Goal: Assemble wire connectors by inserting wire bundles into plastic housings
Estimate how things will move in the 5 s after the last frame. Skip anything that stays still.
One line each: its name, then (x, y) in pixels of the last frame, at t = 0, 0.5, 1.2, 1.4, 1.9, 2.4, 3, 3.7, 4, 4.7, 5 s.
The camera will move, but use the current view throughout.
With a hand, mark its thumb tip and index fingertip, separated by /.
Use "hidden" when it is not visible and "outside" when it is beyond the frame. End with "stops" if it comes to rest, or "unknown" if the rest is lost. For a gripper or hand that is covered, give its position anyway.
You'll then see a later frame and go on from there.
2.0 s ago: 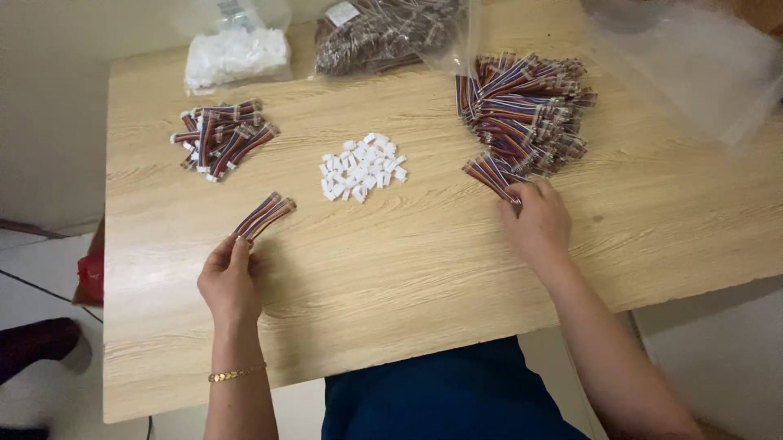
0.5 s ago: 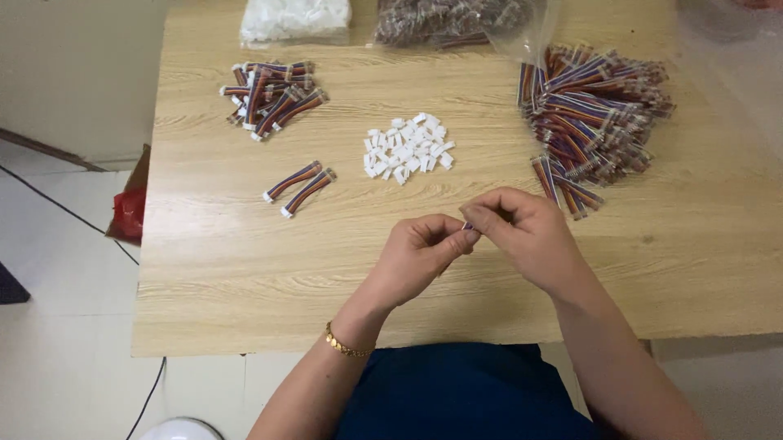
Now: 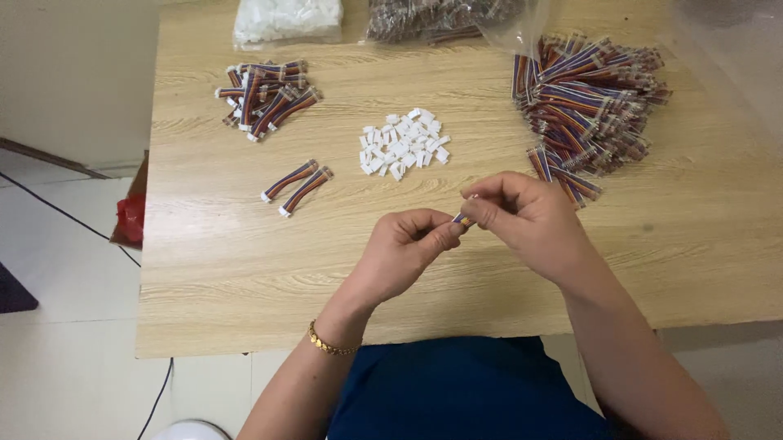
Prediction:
multicolored ribbon wire bundle: (462, 218) (460, 210) (461, 215) (454, 225) (452, 233) (444, 245) (463, 237) (455, 234) (440, 234) (429, 237) (433, 239)
white plastic connector housing: hidden hidden hidden hidden hidden hidden (362, 169) (363, 183) (374, 194) (409, 227) (413, 230)
left hand: (458, 231)/(460, 232) (451, 226)/(455, 230) (436, 226)/(437, 229) (443, 225)/(444, 228) (432, 235)/(433, 236) (428, 244)/(427, 248) (379, 179)/(358, 161) (370, 186)/(362, 180) (391, 220)/(385, 218) (406, 233)/(412, 223) (405, 230)/(415, 225)
right hand: (464, 204)/(468, 196) (465, 207)/(465, 195) (483, 201)/(488, 157) (457, 221)/(456, 214) (450, 225)/(455, 225) (440, 243)/(445, 247) (465, 238)/(467, 241) (456, 233)/(458, 241) (440, 235)/(444, 244) (431, 239)/(437, 246) (437, 238)/(443, 245)

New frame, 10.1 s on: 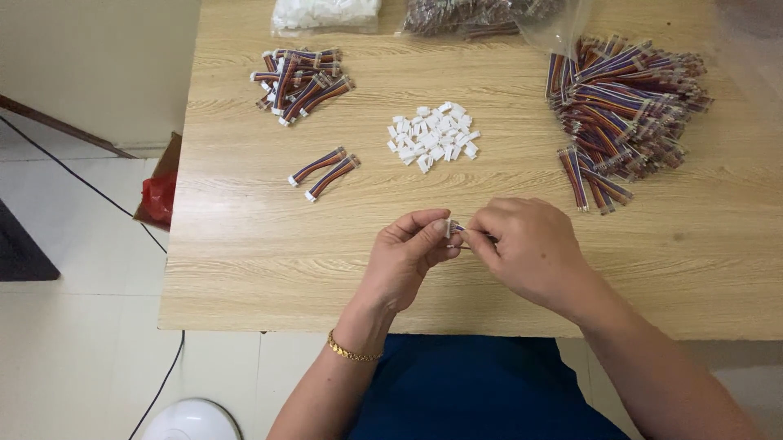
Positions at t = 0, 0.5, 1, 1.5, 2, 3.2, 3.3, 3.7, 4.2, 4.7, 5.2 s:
right hand: (467, 232)/(481, 244) (469, 234)/(480, 242) (472, 226)/(477, 236) (469, 226)/(483, 238) (468, 220)/(480, 231) (469, 226)/(479, 233) (471, 221)/(474, 233) (468, 220)/(478, 232) (463, 213)/(471, 223) (466, 219)/(473, 230) (465, 216)/(470, 229)

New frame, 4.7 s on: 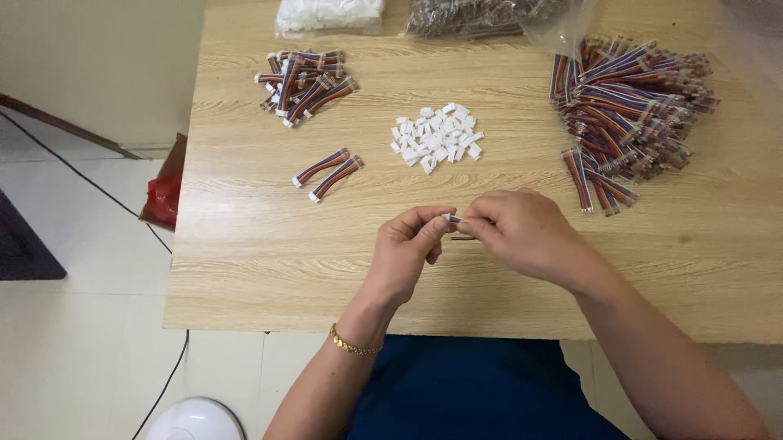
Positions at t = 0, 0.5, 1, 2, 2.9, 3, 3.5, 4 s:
multicolored ribbon wire bundle: (462, 224) (463, 224) (448, 199) (465, 187) (473, 200) (471, 202) (463, 206) (462, 200)
white plastic connector housing: (447, 219) (450, 219) (434, 194) (434, 177) (449, 191) (445, 194) (441, 201) (440, 199)
left hand: (445, 219)/(452, 210) (449, 221)/(455, 213) (431, 192)/(437, 186) (438, 198)/(440, 201) (424, 189)/(428, 182) (436, 190)/(438, 180) (437, 195)/(446, 189) (434, 195)/(444, 189)
right hand: (470, 222)/(476, 233) (468, 219)/(474, 232) (455, 199)/(457, 209) (486, 196)/(485, 194) (463, 209)/(470, 215) (460, 212)/(467, 221) (458, 230)/(465, 237) (468, 210)/(472, 217)

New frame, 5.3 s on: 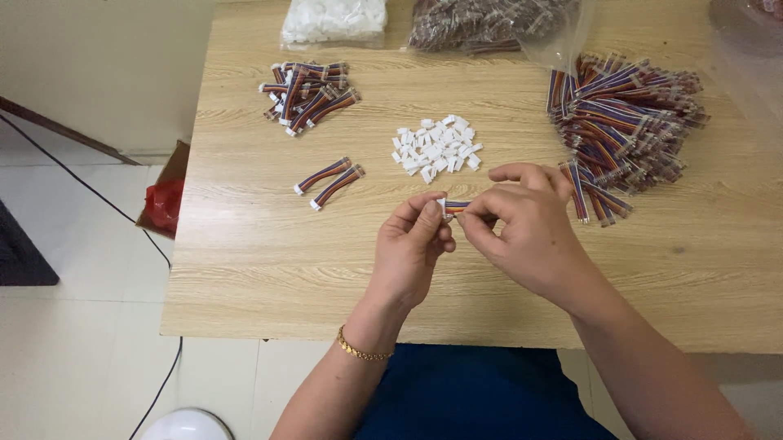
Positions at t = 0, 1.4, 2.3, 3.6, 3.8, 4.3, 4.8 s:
multicolored ribbon wire bundle: (461, 209) (459, 210) (323, 190) stops
white plastic connector housing: (440, 208) (445, 207) (301, 209) stops
multicolored ribbon wire bundle: hidden hidden (564, 181) (462, 195) (476, 197) (488, 213) (495, 211)
left hand: (435, 203)/(443, 197) (442, 208)/(446, 200) (313, 200)/(291, 181) (454, 205)/(460, 203) (467, 209)/(472, 207) (484, 227)/(487, 226) (467, 225)/(473, 228)
right hand: (468, 217)/(471, 226) (461, 216)/(464, 224) (569, 206)/(579, 208) (536, 222)/(541, 203) (530, 191)/(533, 176) (497, 197)/(496, 190) (528, 189)/(527, 183)

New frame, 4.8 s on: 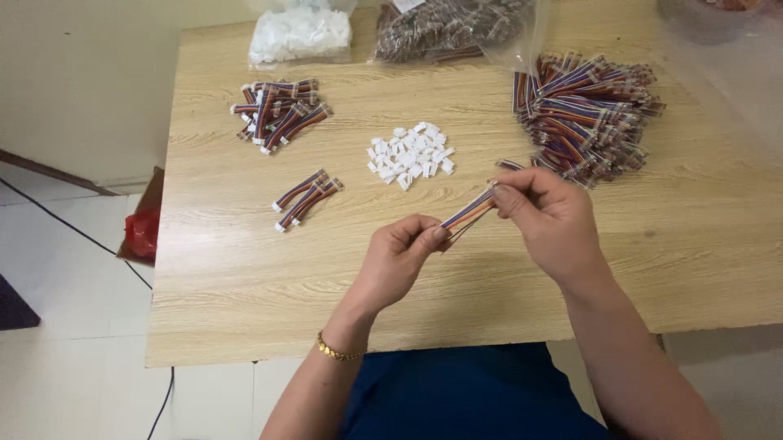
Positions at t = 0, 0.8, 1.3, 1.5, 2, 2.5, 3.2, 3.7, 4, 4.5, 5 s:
multicolored ribbon wire bundle: (467, 214) (459, 240) (450, 241) (454, 225) (454, 219) (456, 220) (445, 230) stops
white plastic connector housing: hidden hidden hidden hidden (401, 176) (412, 207) (427, 226) stops
left hand: (443, 229)/(449, 231) (444, 240)/(445, 241) (438, 242)/(439, 242) (412, 201)/(407, 194) (413, 188)/(399, 181) (416, 211)/(414, 198) (418, 228)/(428, 210) (420, 229)/(430, 211) (420, 229)/(429, 212) (421, 228)/(431, 211) (427, 227)/(433, 211)
right hand: (496, 190)/(494, 184) (455, 236)/(462, 238) (447, 233)/(450, 243) (456, 225)/(458, 227) (457, 216)/(455, 223) (459, 218)/(457, 226) (450, 232)/(453, 242) (450, 230)/(450, 239) (450, 229)/(454, 237) (452, 230)/(457, 237) (451, 226)/(462, 237)

